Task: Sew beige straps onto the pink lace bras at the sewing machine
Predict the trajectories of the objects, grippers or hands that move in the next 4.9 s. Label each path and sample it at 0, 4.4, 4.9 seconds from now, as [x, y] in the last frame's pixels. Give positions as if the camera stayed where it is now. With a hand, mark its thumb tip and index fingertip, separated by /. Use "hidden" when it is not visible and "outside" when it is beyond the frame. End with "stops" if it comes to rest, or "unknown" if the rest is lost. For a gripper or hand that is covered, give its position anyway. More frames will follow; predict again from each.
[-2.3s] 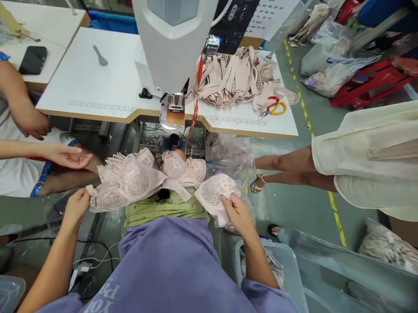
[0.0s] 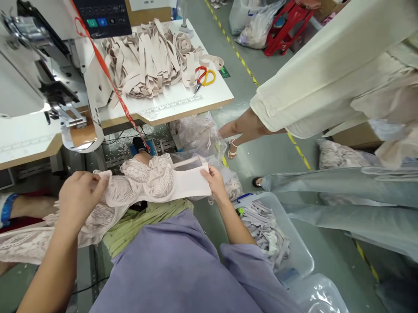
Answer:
pink lace bra: [137, 186] [99, 189] [75, 213]
right hand: [200, 170]/[201, 169] [81, 26]/outside unknown

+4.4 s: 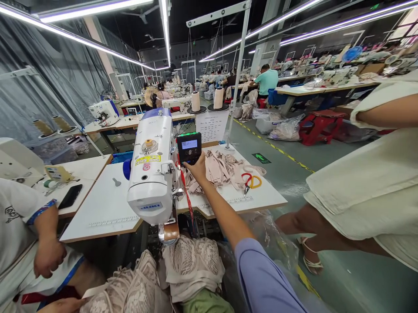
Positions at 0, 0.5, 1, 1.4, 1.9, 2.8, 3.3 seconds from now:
pink lace bra: [167, 276] [143, 300] outside outside outside [182, 286] [183, 295]

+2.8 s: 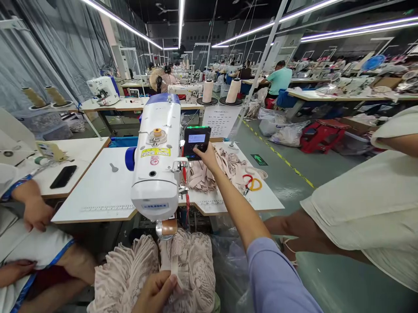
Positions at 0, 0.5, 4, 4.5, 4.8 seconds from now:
pink lace bra: [174, 278] [174, 287] [173, 254] [175, 252] [176, 251]
left hand: [175, 274]/[175, 297] [173, 249]/[174, 270] [155, 230]/[151, 245] [156, 231]/[156, 236] [158, 227]/[157, 229]
right hand: [195, 149]/[201, 142] [199, 176]/[201, 176] unknown

